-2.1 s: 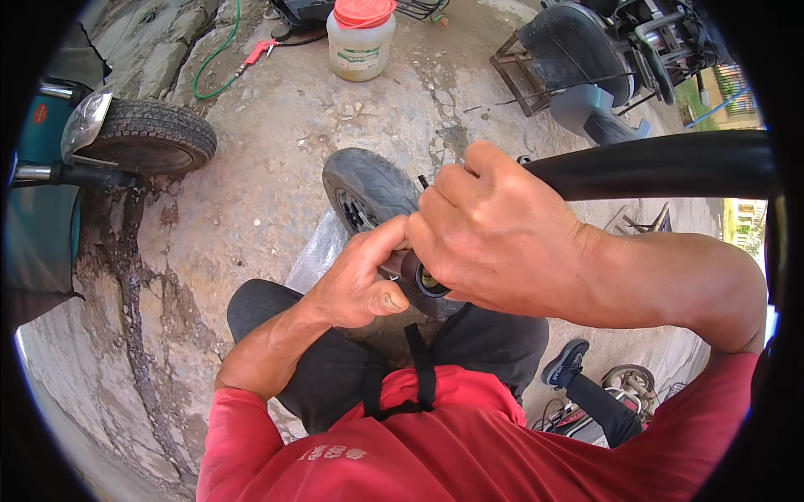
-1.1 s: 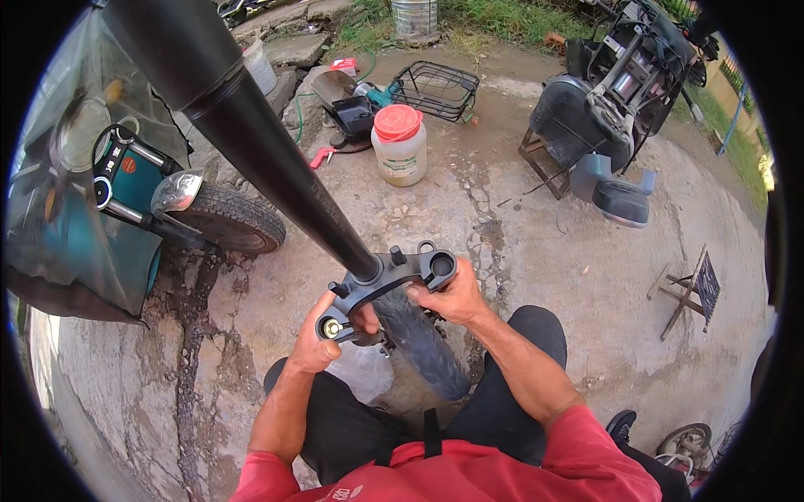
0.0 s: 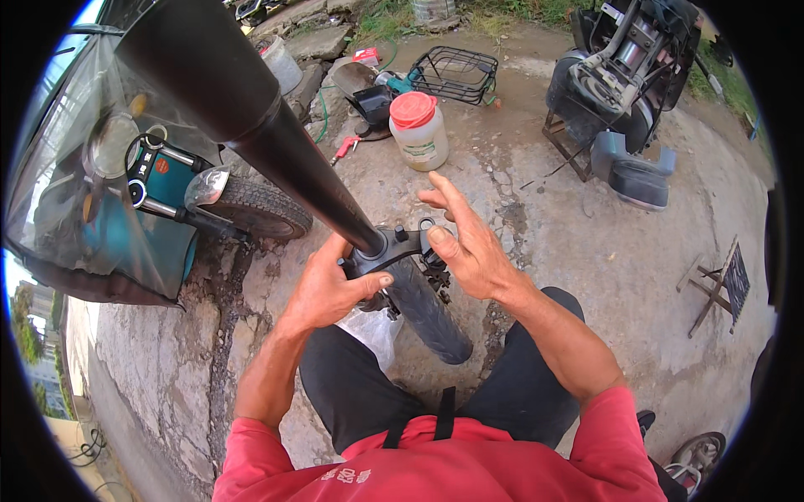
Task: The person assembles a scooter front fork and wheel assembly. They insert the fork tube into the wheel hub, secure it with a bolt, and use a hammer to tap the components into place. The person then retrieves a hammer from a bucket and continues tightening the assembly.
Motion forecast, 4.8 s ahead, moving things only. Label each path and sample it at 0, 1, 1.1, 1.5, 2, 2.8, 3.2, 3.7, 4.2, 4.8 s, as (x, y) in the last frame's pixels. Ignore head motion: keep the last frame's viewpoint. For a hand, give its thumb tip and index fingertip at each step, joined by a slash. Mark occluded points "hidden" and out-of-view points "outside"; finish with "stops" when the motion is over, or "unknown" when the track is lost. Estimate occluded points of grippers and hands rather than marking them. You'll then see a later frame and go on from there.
black scooter front fork and wheel assembly: (389, 251) (358, 243) (357, 245) (359, 242) (359, 240) (360, 223) (360, 262) (393, 248) (404, 249) (431, 254)
left hand: (386, 278)/(372, 240) (323, 262)/(314, 249) (323, 267)/(316, 252) (324, 265)/(317, 252) (324, 262)/(316, 250) (337, 244)/(331, 239) (353, 241)/(336, 232) (403, 248)/(370, 222) (411, 254)/(376, 230) (439, 259)/(396, 231)
right hand: (433, 233)/(439, 177) (458, 332)/(466, 317) (459, 332)/(467, 319) (460, 330)/(468, 319) (461, 324)/(470, 310) (488, 269)/(485, 268) (506, 258)/(503, 251) (498, 261)/(497, 250) (498, 259)/(497, 242) (504, 246)/(504, 241)

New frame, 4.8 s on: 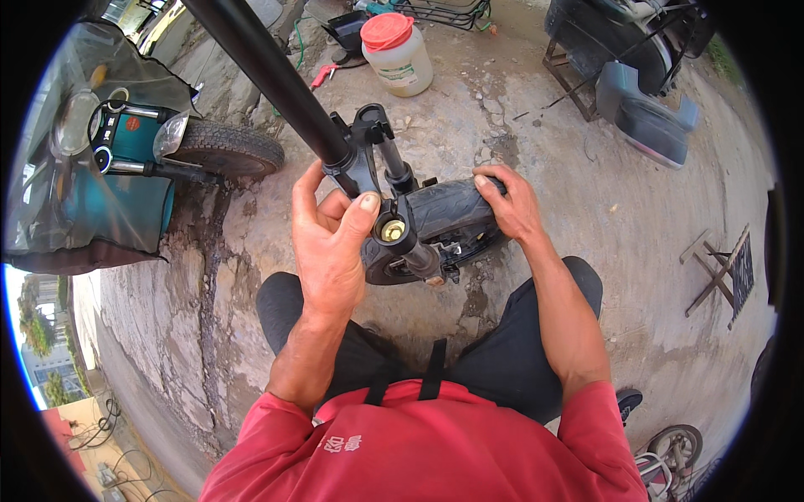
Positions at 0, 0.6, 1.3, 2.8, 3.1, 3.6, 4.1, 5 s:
black scooter front fork and wheel assembly: (379, 188) (384, 195) (384, 161) (400, 191) (407, 186) (406, 170) (412, 145) (405, 102)
left hand: (370, 196)/(328, 162) (373, 197)/(331, 159) (353, 205)/(349, 145) (329, 192)/(355, 162) (371, 183)/(368, 148) (372, 157)/(371, 131) (385, 137)/(382, 112) (380, 83)/(374, 76)
right hand: (479, 181)/(481, 175) (475, 184)/(478, 177) (448, 270)/(469, 229) (424, 233)/(417, 215) (419, 221)/(421, 216) (416, 199)/(425, 201) (428, 188)/(433, 172) (431, 158)/(422, 144)

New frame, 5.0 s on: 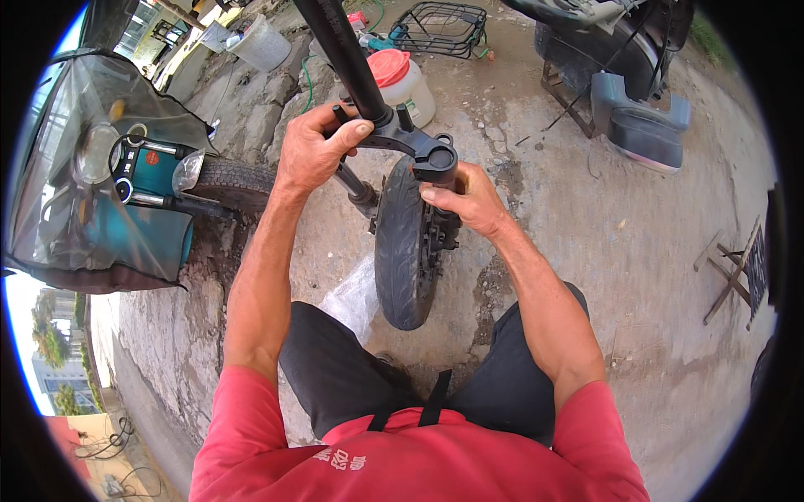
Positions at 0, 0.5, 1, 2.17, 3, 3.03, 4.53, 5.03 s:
black scooter front fork and wheel assembly: (396, 141) (380, 162) (379, 166) (340, 216) (298, 320) (297, 316) (345, 250) (330, 229)
left hand: (368, 124)/(365, 118) (346, 146)/(343, 141) (337, 150)/(338, 142) (281, 193)/(282, 172) (247, 339)/(262, 272) (249, 335)/(263, 269) (550, 156)/outside (487, 262)/(482, 175)
right hand: (424, 191)/(417, 179) (409, 221)/(397, 206) (408, 223)/(406, 220) (367, 259)/(378, 241) (343, 349)/(348, 332) (343, 346)/(349, 330) (358, 272)/(365, 260) (375, 267)/(382, 260)

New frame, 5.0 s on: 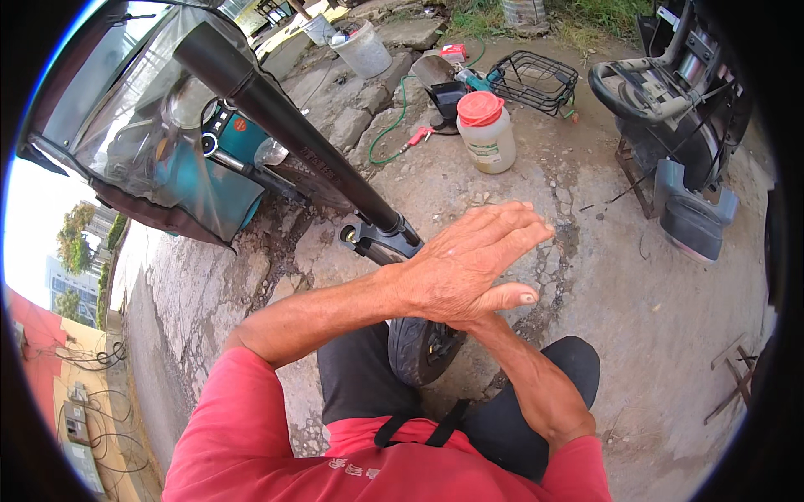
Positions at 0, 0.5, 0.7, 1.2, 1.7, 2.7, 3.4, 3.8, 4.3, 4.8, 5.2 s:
black scooter front fork and wheel assembly: (396, 247) (417, 246) (411, 253) (423, 241) (447, 235) (476, 181) (461, 192) (457, 190) (455, 199) (455, 202) (469, 200)
clear plastic bag: (382, 315) (382, 315) (382, 315) (382, 315) (382, 315) (394, 319) (374, 301) (360, 285) stops
left hand: (525, 303)/(538, 233) (159, 93)/(210, 66) (310, 184)/(327, 178) (350, 203)/(387, 215) (390, 214)/(405, 225) (427, 321)/(408, 294) (373, 270)/(377, 261) (390, 236)/(394, 231) (390, 194)/(423, 215) (375, 191)/(420, 208) (388, 191)/(431, 205)
right hand: (426, 290)/(434, 286) (429, 287)/(440, 286) (424, 290)/(430, 284) (438, 284)/(444, 282) (451, 278)/(453, 280) (485, 221)/(492, 234) (473, 233)/(482, 243) (469, 235)/(481, 247) (463, 244)/(475, 254) (464, 246)/(476, 254) (479, 239)/(489, 248)

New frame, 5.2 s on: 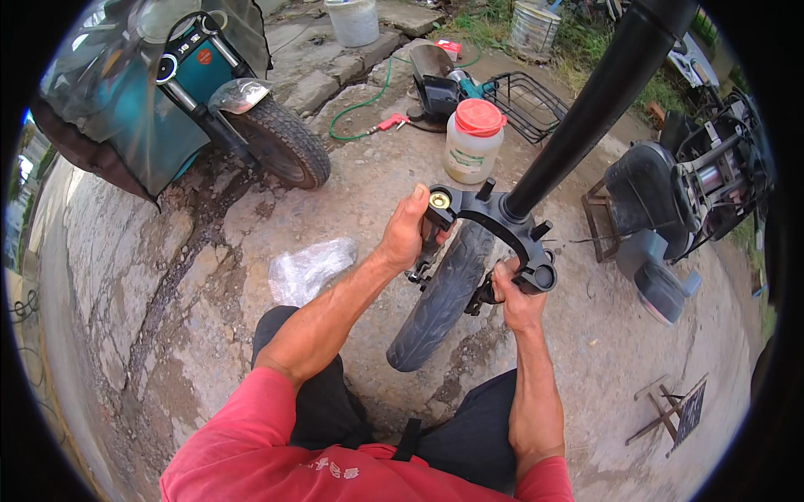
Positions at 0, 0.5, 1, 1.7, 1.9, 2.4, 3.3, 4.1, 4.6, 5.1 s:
black scooter front fork and wheel assembly: (500, 223) (498, 227) (495, 221) (501, 235) (501, 233) (488, 224) (481, 302) (474, 297) (524, 247) (598, 161)
left hand: (412, 185)/(449, 213) (408, 189)/(447, 215) (405, 187)/(444, 211) (413, 196)/(452, 222) (412, 196)/(451, 221) (416, 190)/(451, 216) (220, 464)/(221, 472) (176, 462)/(190, 475) (157, 407)/(171, 423) (203, 106)/(200, 122)
right hand: (497, 266)/(503, 277) (496, 271)/(499, 278) (537, 296)/(524, 247) (540, 285)/(536, 251) (538, 288)/(533, 253) (489, 260)/(494, 246) (490, 332)/(499, 312) (474, 320)/(483, 305) (518, 272)/(527, 283) (598, 173)/(607, 185)

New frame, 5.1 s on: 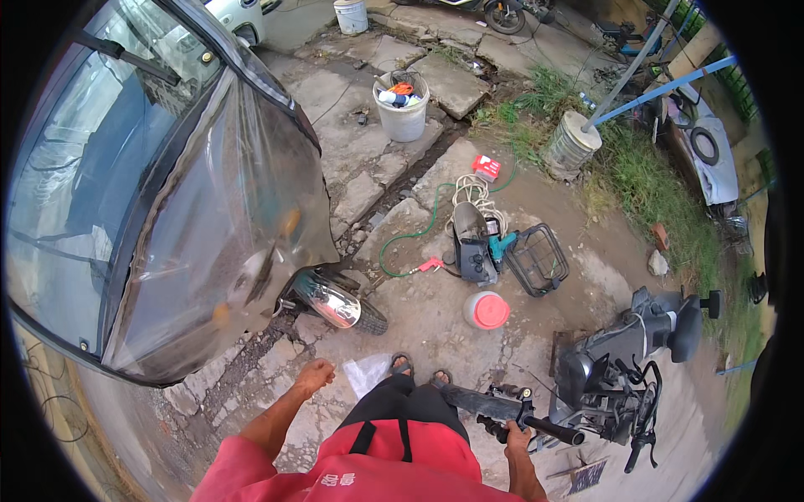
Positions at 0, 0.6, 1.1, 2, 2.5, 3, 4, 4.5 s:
black scooter front fork and wheel assembly: (518, 412) (538, 384) (560, 330) (540, 163) (520, 149) (493, 135) (477, 103) (475, 106)
left hand: (334, 367)/(333, 372) (365, 261)/(362, 271) (389, 178)/(386, 186) (363, 101)/(362, 107) (377, 73)/(374, 78) (374, 74)/(374, 81) (376, 81)/(377, 89) (380, 95)/(374, 93)
right hand: (511, 421)/(514, 423) (527, 382)/(527, 386) (549, 328)/(549, 333) (537, 162)/(538, 165) (514, 149)/(514, 152) (489, 136)/(487, 137) (469, 102)/(469, 104) (466, 104)/(467, 107)

